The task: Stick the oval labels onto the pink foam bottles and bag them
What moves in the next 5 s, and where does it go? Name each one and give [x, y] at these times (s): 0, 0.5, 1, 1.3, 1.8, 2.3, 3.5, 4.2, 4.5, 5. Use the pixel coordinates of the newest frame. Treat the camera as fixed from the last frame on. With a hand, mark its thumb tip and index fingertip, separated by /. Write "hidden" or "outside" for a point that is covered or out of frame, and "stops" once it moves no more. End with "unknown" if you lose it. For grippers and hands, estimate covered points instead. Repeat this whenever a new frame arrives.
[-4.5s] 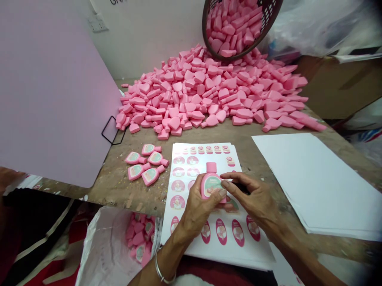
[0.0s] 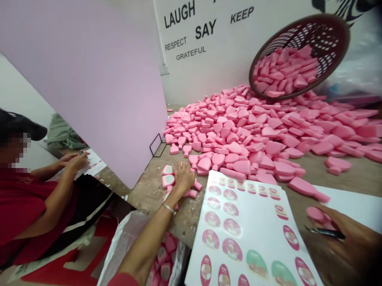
black tweezers: hidden hidden hidden [299, 237] [305, 253] [305, 269] [326, 267] [299, 260] stops
bunch of labelled pink bottles: [179, 182] [148, 228] hidden hidden hidden hidden hidden hidden hidden hidden
pink foam bottle: hidden hidden hidden [277, 252] [245, 227] [270, 258] [261, 245] [261, 243] stops
green oval label: [283, 274] [283, 274] [283, 274] [283, 274] [283, 274] [283, 274] [284, 253] [263, 247] stops
left hand: [192, 171]/[191, 165] [164, 216]/[162, 206] [199, 223]/[197, 215] [293, 253]/[292, 248] [256, 227]/[249, 229] [279, 257]/[273, 260] [242, 221]/[265, 237] [239, 217]/[266, 232] [239, 217]/[267, 233] [270, 242]/[264, 236]

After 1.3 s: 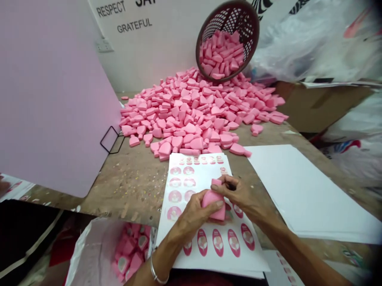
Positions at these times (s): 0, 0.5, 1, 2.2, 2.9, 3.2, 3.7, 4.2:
black tweezers: [229, 186] [236, 195] [236, 205] [243, 199] [229, 202] [230, 201] [228, 202] [241, 161]
pink foam bottle: [214, 203] [196, 192] [212, 208] [206, 202] [205, 200] [205, 200] [204, 199] [164, 201]
green oval label: [223, 212] [223, 212] [223, 212] [221, 201] [207, 202] [207, 202] [205, 202] [166, 203]
left hand: [223, 199]/[225, 196] [203, 190]/[200, 193] [217, 205]/[216, 209] [192, 189]/[210, 194] [189, 186]/[210, 190] [189, 187]/[210, 191] [209, 197]/[209, 194] [167, 194]/[171, 199]
right hand: [214, 183]/[219, 188] [229, 202]/[235, 192] [232, 205]/[232, 205] [231, 196]/[229, 196] [216, 199]/[213, 194] [216, 199]/[214, 196] [216, 197]/[217, 193] [229, 165]/[232, 157]

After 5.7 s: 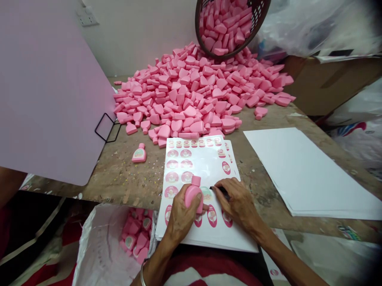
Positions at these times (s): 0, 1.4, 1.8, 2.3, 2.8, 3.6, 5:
black tweezers: [220, 190] [236, 184] [218, 186] [217, 186] [216, 182] [240, 121] hidden
pink foam bottle: [193, 196] [191, 192] [195, 189] [195, 190] [193, 189] [144, 165] [147, 162]
pink foam bottle: hidden hidden hidden hidden hidden [231, 122] [200, 188]
green oval label: [206, 193] [214, 187] [195, 192] [195, 193] [193, 191] [144, 166] [146, 162]
left hand: [202, 191]/[199, 188] [180, 180]/[196, 184] [176, 176]/[199, 177] [176, 176]/[199, 177] [201, 189]/[199, 182] [148, 163]/[147, 159] [210, 182]/[205, 183]
right hand: [215, 188]/[216, 190] [220, 184]/[223, 185] [202, 185]/[199, 181] [202, 185]/[201, 182] [205, 183]/[207, 172] [238, 121]/[239, 119] unknown

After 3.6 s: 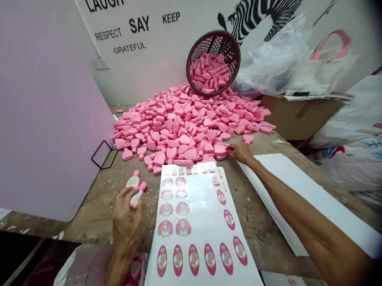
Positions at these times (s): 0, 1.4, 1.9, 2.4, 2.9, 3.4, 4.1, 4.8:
black tweezers: [230, 149] hidden [241, 210] [232, 214] [233, 213] [230, 213] [230, 216] [226, 212]
pink foam bottle: [221, 149] [193, 223] [201, 216] [208, 216] [208, 215] [208, 214] [205, 213] [202, 212]
white sheet of oval stickers: [196, 218] hidden [279, 187] stops
green oval label: hidden [218, 214] [218, 214] [218, 214] [218, 214] [218, 214] [207, 216] [204, 215]
left hand: [141, 196]/[140, 190] [203, 216]/[200, 217] [210, 210]/[208, 212] [214, 210]/[214, 210] [213, 209]/[213, 208] [213, 209]/[212, 208] [191, 199]/[209, 201] [209, 214]/[207, 205]

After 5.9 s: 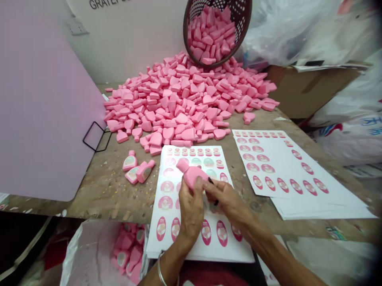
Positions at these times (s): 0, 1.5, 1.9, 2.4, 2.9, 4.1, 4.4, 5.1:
black tweezers: [213, 189] [246, 200] [235, 203] [233, 202] [231, 200] [201, 145] [208, 178] [219, 203]
pink foam bottle: [193, 176] [206, 204] [206, 203] [205, 203] hidden [133, 196] stops
pink foam bottle: hidden hidden hidden hidden hidden [183, 161] [184, 205] [190, 213]
green oval label: hidden [219, 201] [208, 204] [207, 204] [207, 203] hidden hidden hidden
left hand: [202, 178]/[200, 173] [192, 192]/[211, 194] [190, 190]/[210, 189] [188, 189]/[210, 191] unknown
right hand: [211, 172]/[210, 184] [230, 197]/[228, 192] [218, 200]/[215, 196] [217, 198]/[214, 195] [216, 197]/[215, 195] [197, 156]/[194, 151] [202, 186]/[200, 183] [213, 203]/[215, 206]

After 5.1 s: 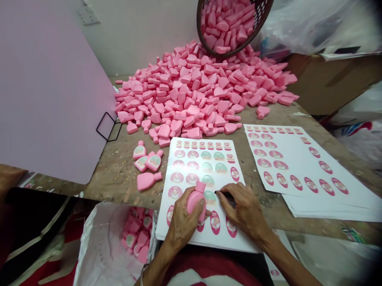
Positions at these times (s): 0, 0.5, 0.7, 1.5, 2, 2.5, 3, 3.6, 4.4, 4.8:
black tweezers: [226, 194] [232, 196] [236, 189] [222, 190] [229, 176] [202, 129] [202, 173] [222, 177] [217, 177] [235, 174]
pink foam bottle: [196, 201] [193, 197] [196, 198] [198, 195] [198, 194] [147, 177] [152, 183] stops
pink foam bottle: hidden hidden hidden hidden hidden [194, 132] [184, 167] [198, 185] stops
green oval label: [209, 197] [212, 199] [212, 195] [199, 198] [198, 196] [174, 190] [155, 185] stops
left hand: [204, 197]/[201, 191] [200, 192]/[198, 188] [187, 185]/[197, 185] [183, 178]/[200, 177] [209, 197]/[206, 186] [148, 172]/[146, 169] [187, 166]/[184, 164] [205, 178]/[203, 177] [204, 177]/[203, 178] [189, 172]/[200, 175]
right hand: [220, 193]/[222, 196] [220, 194]/[226, 196] [220, 188]/[221, 186] [208, 189]/[205, 185] [212, 184]/[215, 169] [198, 138]/[201, 128] [197, 173]/[199, 166] [218, 176]/[219, 178] [213, 176]/[217, 176] [219, 171]/[220, 171]

